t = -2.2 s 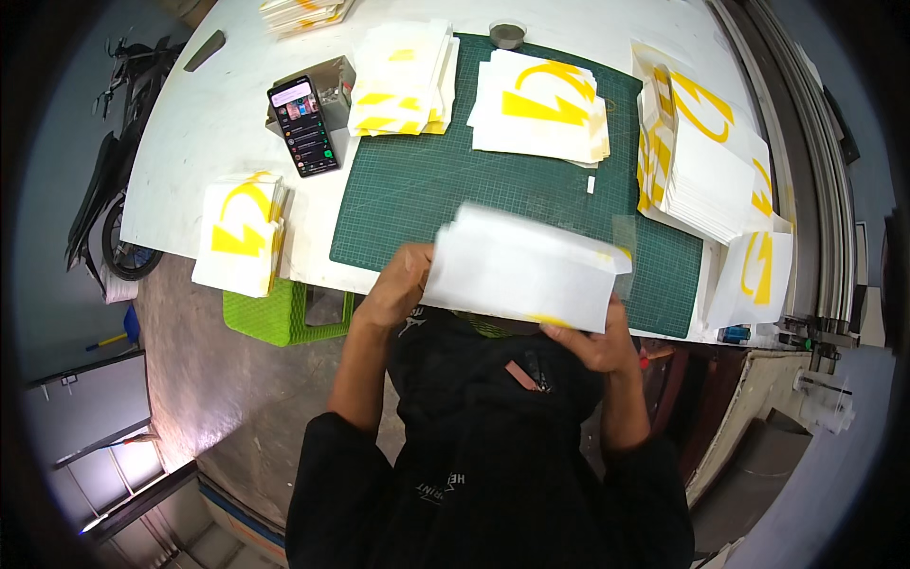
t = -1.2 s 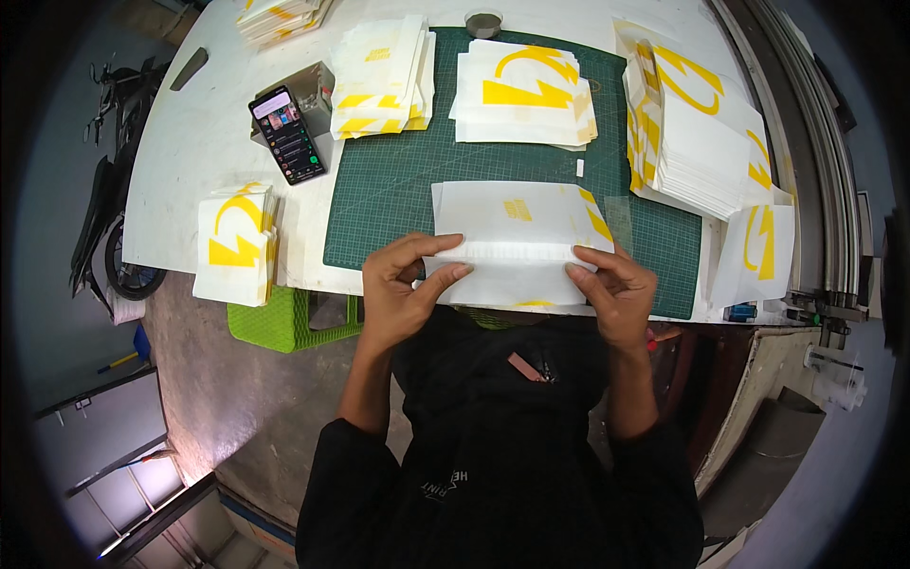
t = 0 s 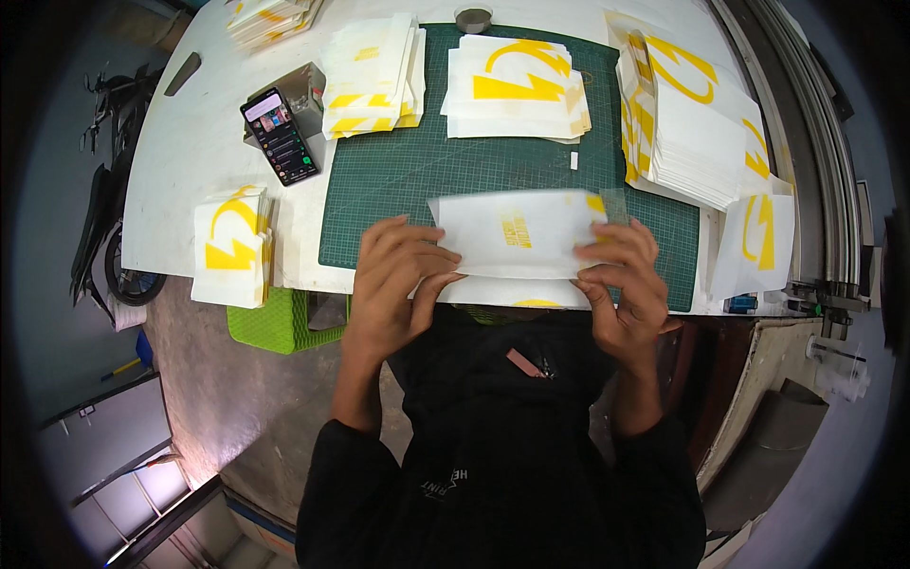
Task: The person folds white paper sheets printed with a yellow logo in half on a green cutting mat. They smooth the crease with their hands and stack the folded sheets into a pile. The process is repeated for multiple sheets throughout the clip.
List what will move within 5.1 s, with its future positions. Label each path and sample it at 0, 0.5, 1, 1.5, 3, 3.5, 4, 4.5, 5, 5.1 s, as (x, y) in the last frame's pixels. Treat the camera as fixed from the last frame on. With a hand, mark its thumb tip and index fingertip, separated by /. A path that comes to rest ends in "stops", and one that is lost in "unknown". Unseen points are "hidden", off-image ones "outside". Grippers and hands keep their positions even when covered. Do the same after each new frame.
white paper bag with yellow logo: (516, 248) (505, 270) (492, 268) (503, 279) (489, 236) (495, 233) (501, 214) stops
left hand: (451, 274)/(448, 269) (482, 281)/(486, 271) (442, 277)/(438, 270) (480, 270)/(475, 267) (425, 234)/(425, 245) (431, 230)/(431, 234) (450, 213)/(444, 206) (476, 234)/(473, 196) (446, 222)/(448, 180) (449, 227)/(449, 179)
right hand: (575, 278)/(579, 275) (542, 288)/(530, 276) (581, 278)/(591, 245) (560, 260)/(574, 199) (555, 251)/(562, 226) (566, 245)/(575, 226) (559, 234)/(561, 232) (564, 242)/(563, 236) stops

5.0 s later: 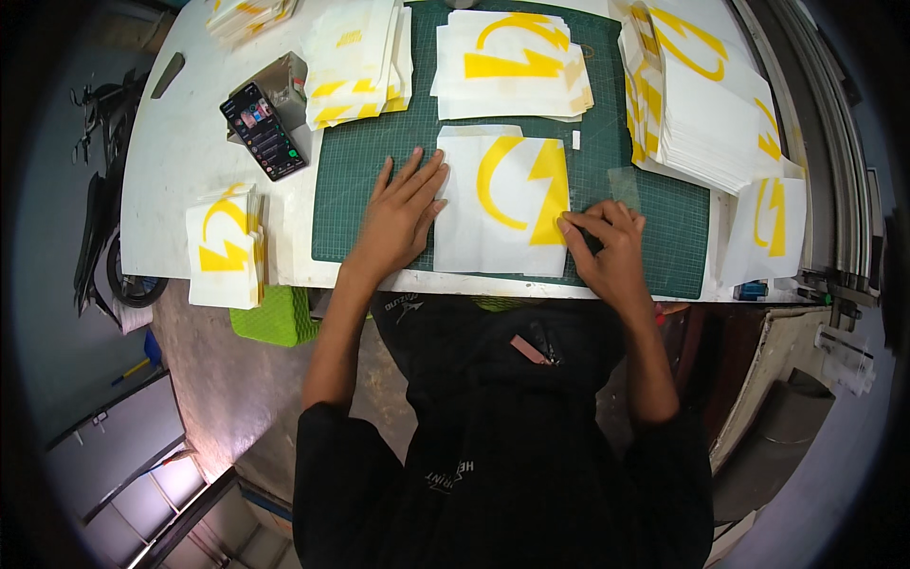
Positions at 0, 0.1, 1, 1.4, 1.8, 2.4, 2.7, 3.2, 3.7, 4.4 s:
white paper bag with yellow logo: (502, 203) (503, 203) (502, 204) (501, 203) (513, 214) (509, 227) (503, 228) (497, 226) (500, 230) (494, 193)
right hand: (566, 231)/(568, 221) (567, 229)/(569, 219) (567, 247)/(563, 234) (577, 215)/(586, 205) (557, 218)/(554, 213) (566, 236)/(567, 215) (578, 233)/(583, 219) (574, 240)/(569, 226) (573, 247)/(570, 195) (579, 204)/(578, 183)

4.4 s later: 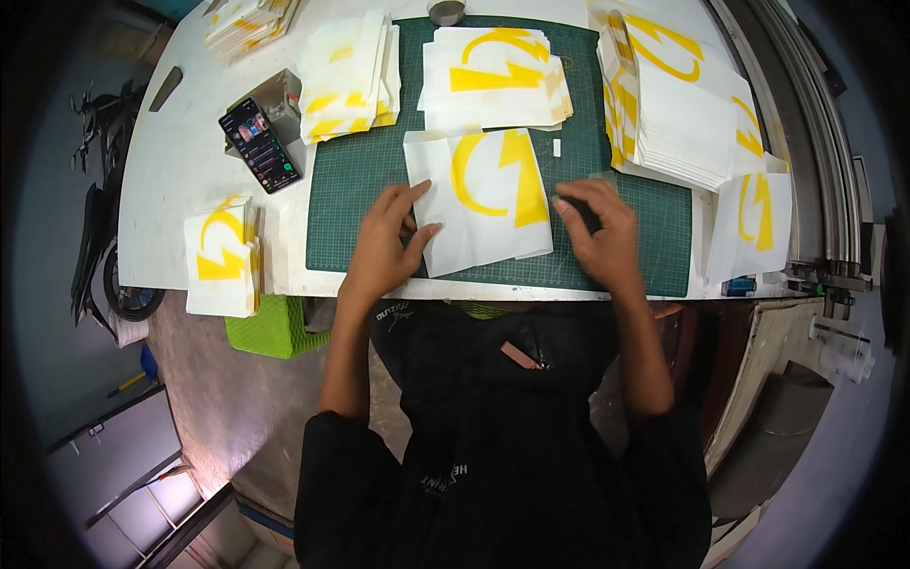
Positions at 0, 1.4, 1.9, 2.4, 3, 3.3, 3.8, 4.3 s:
white paper bag with yellow logo: (479, 199) (486, 200) (489, 216) (488, 219) (488, 202) stops
left hand: (435, 232)/(430, 191) (428, 262)/(420, 160) (504, 245)/(489, 176) (505, 250)/(492, 179) (500, 219)/(468, 161) (493, 214)/(460, 162) (495, 236)/(472, 174) unknown
right hand: (562, 207)/(560, 186) (564, 274)/(537, 187) (559, 249)/(563, 223) (546, 193)/(568, 176) (551, 259)/(559, 230) (502, 279)/(510, 239) (545, 272)/(556, 228) (560, 254)/(566, 220)

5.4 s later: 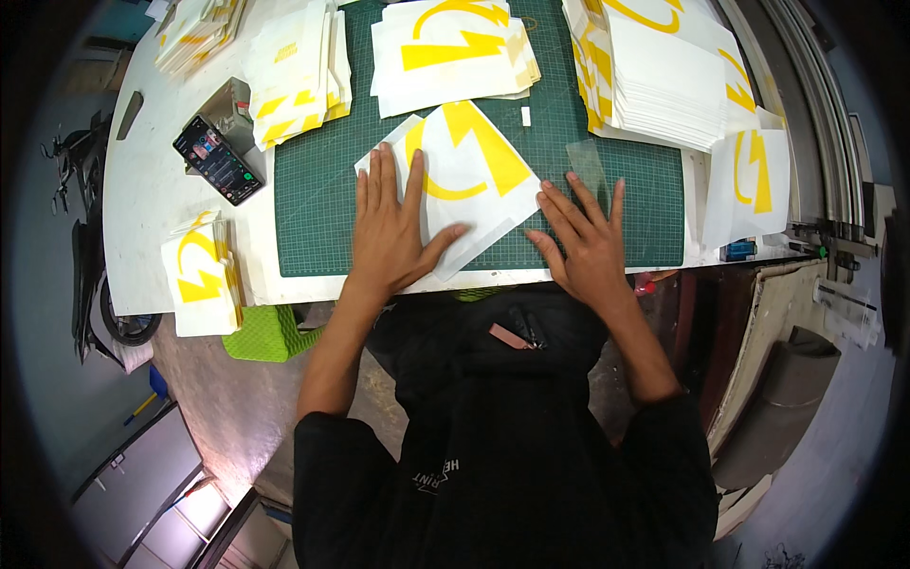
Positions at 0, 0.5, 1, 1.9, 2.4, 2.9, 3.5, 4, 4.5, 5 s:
left hand: (466, 226)/(417, 151) (484, 203)/(436, 138) (461, 226)/(410, 168) (398, 239)/(381, 159) (448, 188)/(409, 145) (485, 209)/(429, 143) (487, 216)/(454, 144) (505, 229)/(482, 151) unknown
right hand: (534, 236)/(542, 199) (542, 224)/(543, 194) (524, 240)/(536, 204) (529, 262)/(516, 244) (525, 274)/(521, 255) (520, 263)/(523, 221) (525, 273)/(524, 222) (549, 231)/(544, 205) (535, 231)/(533, 203) (523, 231)/(526, 195)

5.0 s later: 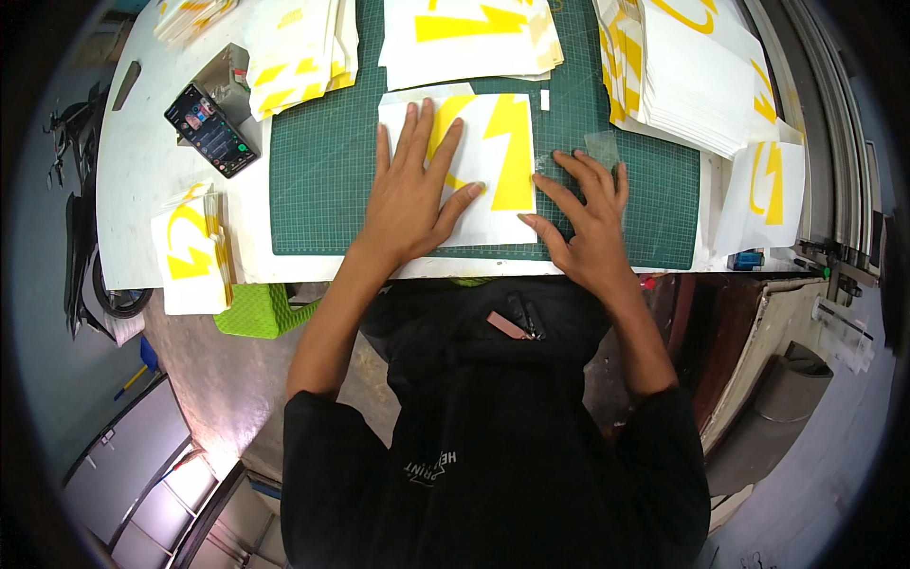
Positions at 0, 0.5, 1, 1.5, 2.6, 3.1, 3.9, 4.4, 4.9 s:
white paper bag with yellow logo: (461, 168) (460, 167) (461, 168) (459, 170) (478, 180) (485, 171) (486, 163) (487, 173) (486, 174)
left hand: (482, 192)/(462, 121) (495, 224)/(453, 123) (498, 227)/(451, 125) (401, 180)/(356, 154) (398, 175)/(382, 174) (393, 163)/(385, 157) (436, 209)/(445, 191) (469, 248)/(467, 212) (468, 249)/(465, 210)
right hand: (531, 220)/(537, 182) (520, 233)/(512, 193) (517, 167)/(513, 122) (532, 198)/(556, 166) (524, 236)/(529, 243) (555, 212)/(557, 214) (545, 212)/(534, 193) (514, 244)/(520, 213) (514, 244)/(520, 214)

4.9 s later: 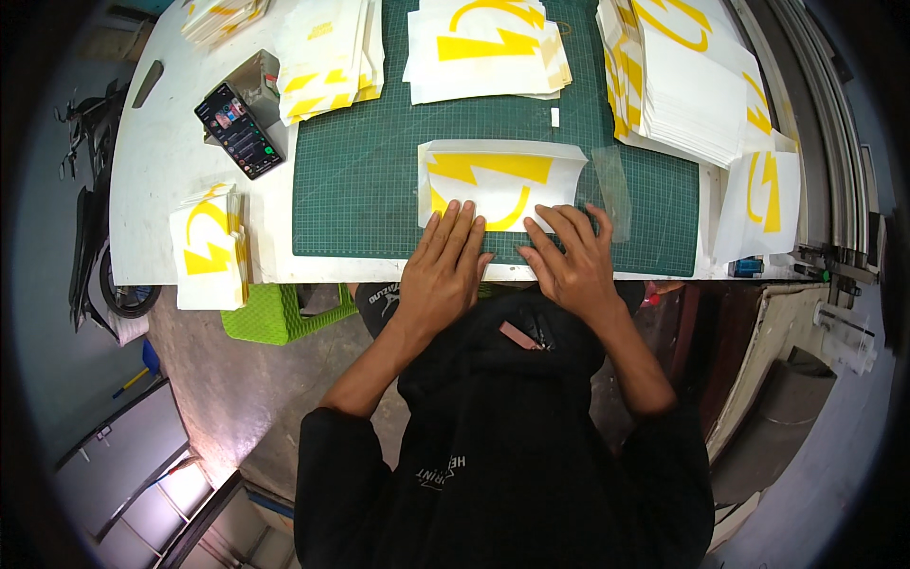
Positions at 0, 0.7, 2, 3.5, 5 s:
clear plastic creasing strip: (611, 192) (611, 192) (611, 192) (621, 208) (634, 204)
left hand: (482, 258)/(480, 219) (531, 279)/(527, 221) (486, 244)/(486, 204) (452, 226)/(445, 143) (476, 184)/(452, 123)
right hand: (526, 253)/(531, 224) (549, 251)/(556, 220) (499, 203)/(511, 161) (619, 195)/(631, 191) (640, 201)/(659, 195)

